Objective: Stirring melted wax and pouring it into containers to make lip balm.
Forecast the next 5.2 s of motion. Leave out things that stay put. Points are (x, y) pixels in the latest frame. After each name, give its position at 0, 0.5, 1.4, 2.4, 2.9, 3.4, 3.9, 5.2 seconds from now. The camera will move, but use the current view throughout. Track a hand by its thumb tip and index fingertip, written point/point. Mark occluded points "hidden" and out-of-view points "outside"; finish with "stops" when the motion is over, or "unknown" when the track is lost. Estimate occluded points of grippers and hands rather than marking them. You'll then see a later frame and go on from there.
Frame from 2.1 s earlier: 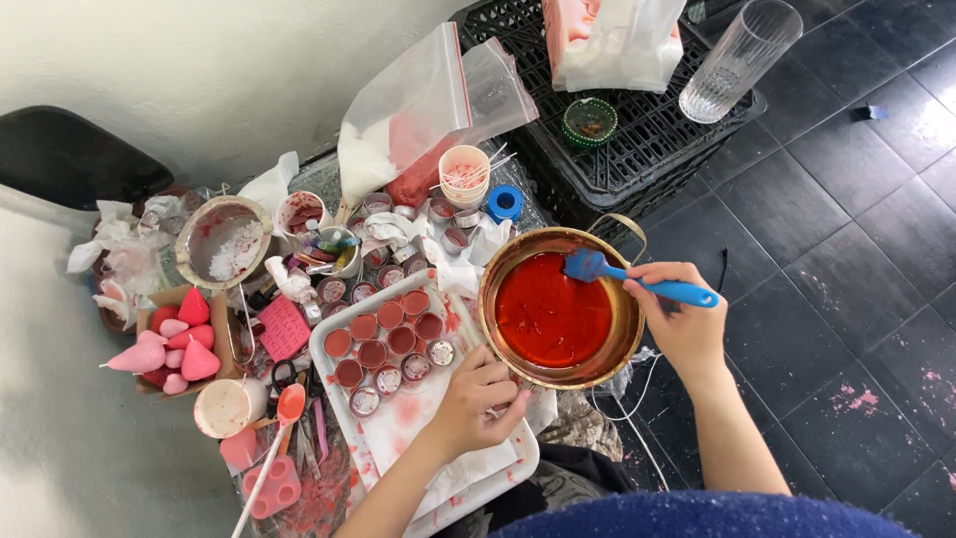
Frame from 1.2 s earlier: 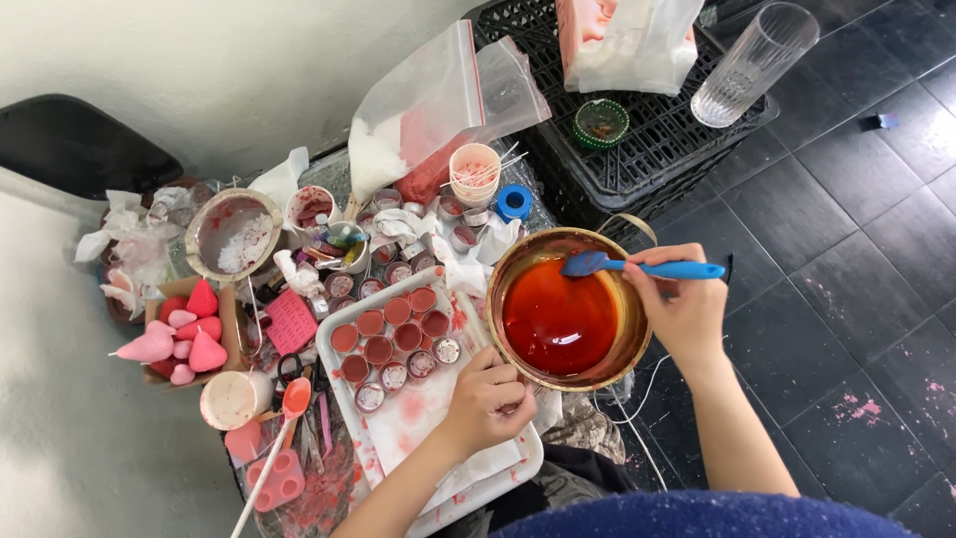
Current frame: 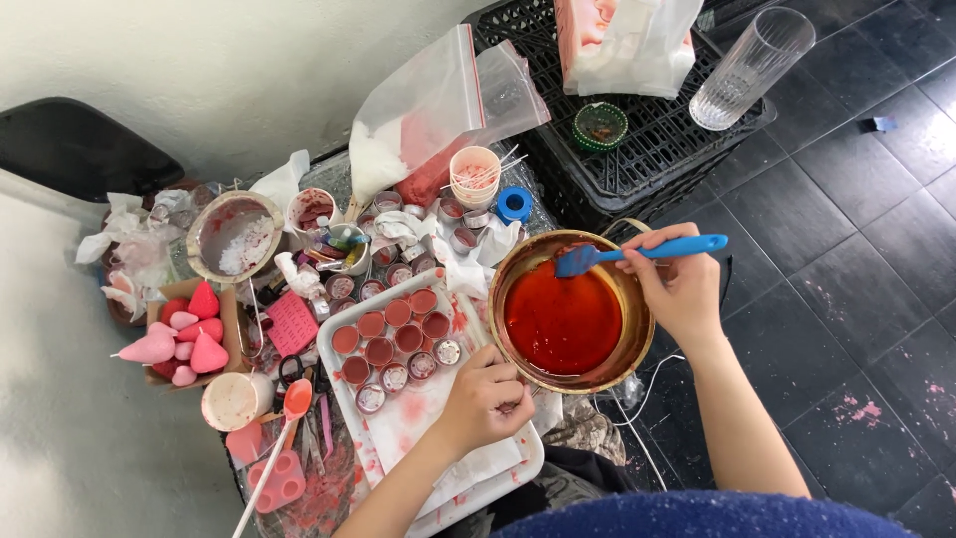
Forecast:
blue silicone spatula: (641, 253) (607, 273) (660, 316) (634, 318) (644, 341) (632, 334) (649, 320) (662, 321)
left hand: (526, 391)/(508, 405) (525, 389)/(506, 401) (517, 386)/(502, 390) (498, 361)/(488, 351) (491, 369)/(485, 342) (490, 368)/(485, 350) (487, 369)/(482, 353) (365, 441)/(358, 419)
right hand: (632, 251)/(647, 241) (603, 278)/(611, 267) (661, 313)/(675, 307) (674, 341)/(657, 331) (702, 339)/(665, 355) (676, 329)/(652, 350) (713, 323)/(661, 331) (723, 337)/(686, 350)

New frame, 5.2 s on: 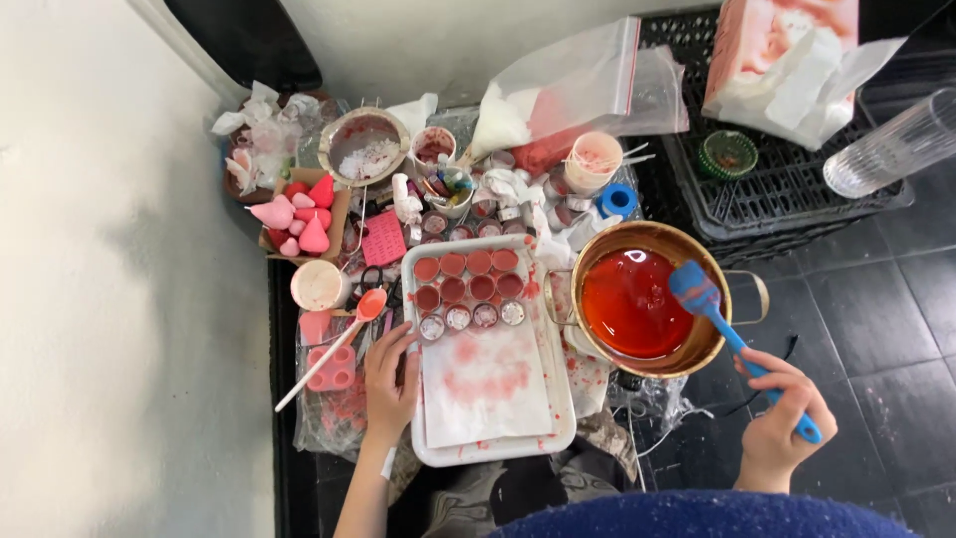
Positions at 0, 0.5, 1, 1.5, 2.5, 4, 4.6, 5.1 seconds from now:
gold metal pot with two handles: (651, 299) (651, 299) (651, 299) (651, 299) (651, 299) (572, 306) (398, 304) (348, 325)
blue silicone spatula: (741, 348) (736, 341) (701, 340) (736, 356) (712, 350) (697, 342) (488, 304) (458, 304)
left hand: (416, 358)/(415, 337) (412, 355)/(415, 341) (409, 354)/(414, 344) (408, 355)/(414, 344) (413, 356)/(418, 343) (473, 321)/(481, 299) (313, 370)/(321, 345) (275, 393)/(282, 370)
right hand: (805, 381)/(754, 385) (797, 373)/(746, 373) (739, 353)/(713, 359) (835, 378)/(769, 387) (762, 364)/(730, 369) (771, 369)/(731, 368) (518, 312)/(517, 311) (492, 297)/(486, 295)

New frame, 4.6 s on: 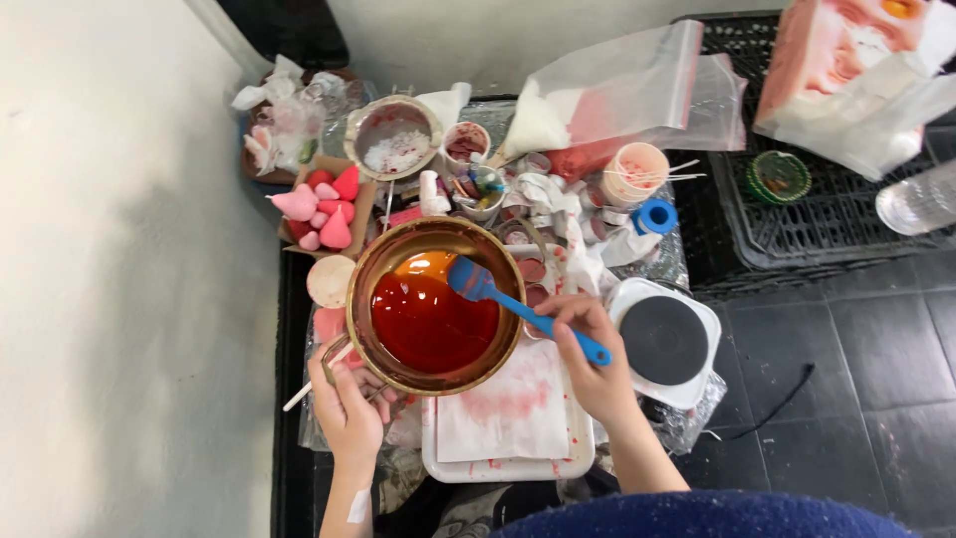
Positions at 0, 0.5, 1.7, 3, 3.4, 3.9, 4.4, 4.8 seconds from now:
gold metal pot with two handles: (435, 305) (382, 321) (360, 317) (373, 324) (442, 354) (513, 369) (503, 356) (444, 355)
blue silicone spatula: (529, 314) (496, 309) (546, 314) (567, 318) (616, 340) (599, 371) (630, 379) (599, 365)
left hand: (338, 363)/(348, 336) (296, 382)/(304, 358) (285, 391)/(289, 367) (288, 395)/(297, 371) (353, 409)/(362, 384) (423, 400)/(432, 377) (410, 393)/(419, 370) (354, 406)/(363, 380)
right hand: (561, 326)/(559, 325) (531, 306)/(525, 302) (601, 311)/(588, 309) (642, 319)/(621, 318) (697, 340)/(673, 341) (652, 366)/(650, 355) (687, 409)/(688, 400) (652, 381)/(664, 381)

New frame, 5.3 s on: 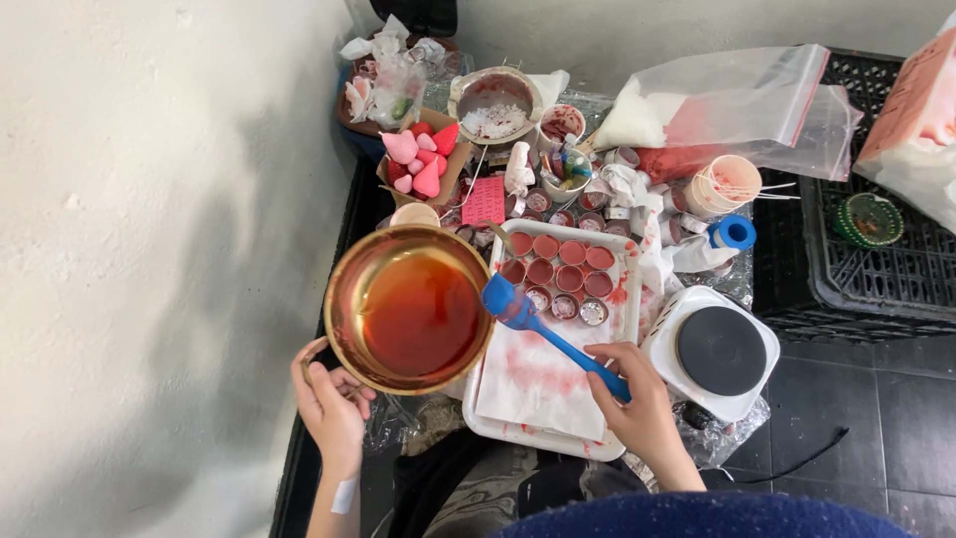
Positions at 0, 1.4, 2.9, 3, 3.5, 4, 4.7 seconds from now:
gold metal pot with two handles: (409, 309) (315, 306) (324, 309) (337, 306) (400, 295) (409, 298) (408, 296)
blue silicone spatula: (556, 341) (446, 331) (487, 353) stops
long-handled white spoon with red-stained bowl: (410, 291) (410, 291) (496, 201) (533, 206) (654, 281) (607, 293) (573, 289)
left hand: (313, 362)/(329, 340) (222, 388)/(234, 361) (216, 391)/(234, 363) (234, 385)/(247, 357) (311, 357)/(319, 335) (322, 359)/(331, 336) (320, 357)/(331, 335)
right hand: (590, 377)/(592, 350) (450, 326)/(452, 316) (485, 222)/(496, 197) (523, 220)/(531, 202) (661, 284)/(653, 272) (615, 304)/(612, 296) (582, 312)/(576, 299)

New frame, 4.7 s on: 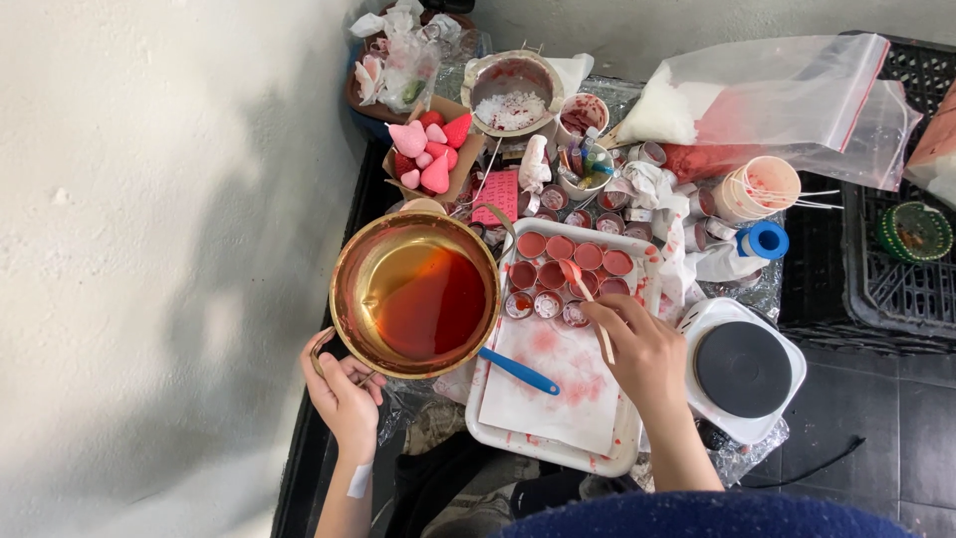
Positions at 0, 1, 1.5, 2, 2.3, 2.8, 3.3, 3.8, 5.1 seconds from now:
long-handled white spoon with red-stained bowl: (589, 303) (571, 296) (663, 293) (569, 319) (524, 321) (563, 309) (598, 309) (607, 316) (610, 304)
left hand: (323, 353)/(335, 330) (321, 355)/(331, 330) (321, 354)/(330, 330) (335, 349)/(342, 327) (336, 350)/(343, 325) (340, 345)/(346, 323) (344, 346)/(352, 322) (322, 351)/(329, 327) (329, 352)/(336, 329)
right hand: (595, 321)/(590, 308) (574, 295)/(574, 283) (667, 289)/(666, 284) (586, 324)/(590, 314) (530, 330)/(534, 322) (580, 312)/(583, 303) (615, 312)/(618, 306) (622, 322)/(626, 315) (632, 309)/(635, 305)

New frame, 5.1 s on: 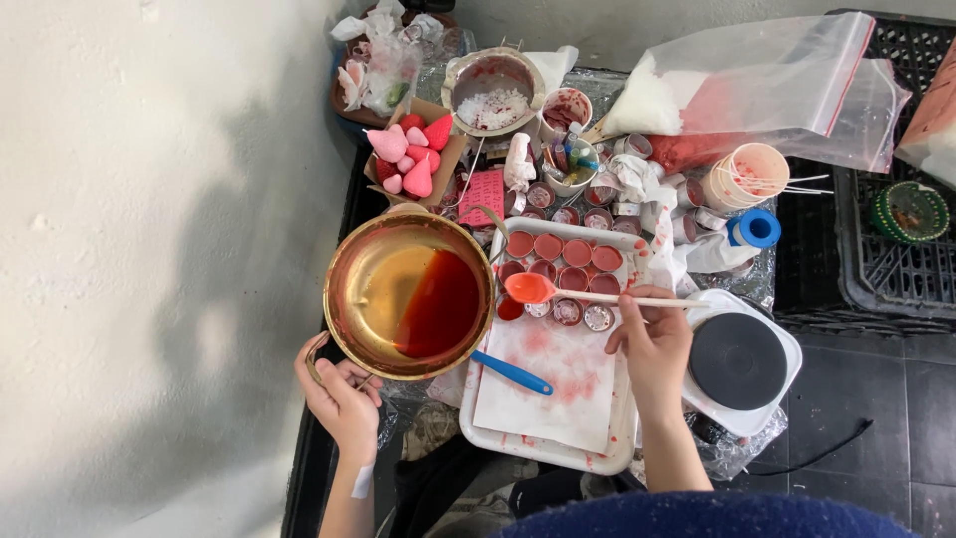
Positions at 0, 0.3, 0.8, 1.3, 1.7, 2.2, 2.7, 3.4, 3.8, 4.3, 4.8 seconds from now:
gold metal pot with two handles: (409, 296) (429, 292) (444, 289) (442, 292) (437, 291) (435, 292) (449, 294) (465, 296) (462, 295) (455, 293) (449, 294)
long-handled white spoon with red-stained bowl: (602, 297) (544, 305) (567, 309) (622, 307) (625, 311) (622, 317) (586, 311) (592, 311) (646, 315) (651, 330) (647, 333)
left hand: (320, 358)/(328, 334) (341, 351)/(346, 328) (353, 344)/(362, 320) (353, 344)/(360, 321) (348, 345)/(355, 322) (346, 347)/(352, 323) (359, 345)/(366, 323) (373, 341)/(382, 319) (372, 341)/(380, 318) (364, 342)/(374, 320) (360, 346)/(368, 324)
right hand: (625, 301)/(629, 297) (556, 312)/(561, 301) (584, 311)/(587, 302) (641, 311)/(643, 305) (637, 316)/(643, 309) (632, 327)/(638, 318) (602, 318)/(609, 309) (609, 313)/(612, 302) (665, 320)/(668, 312) (662, 338)/(669, 330) (657, 344)/(664, 334)

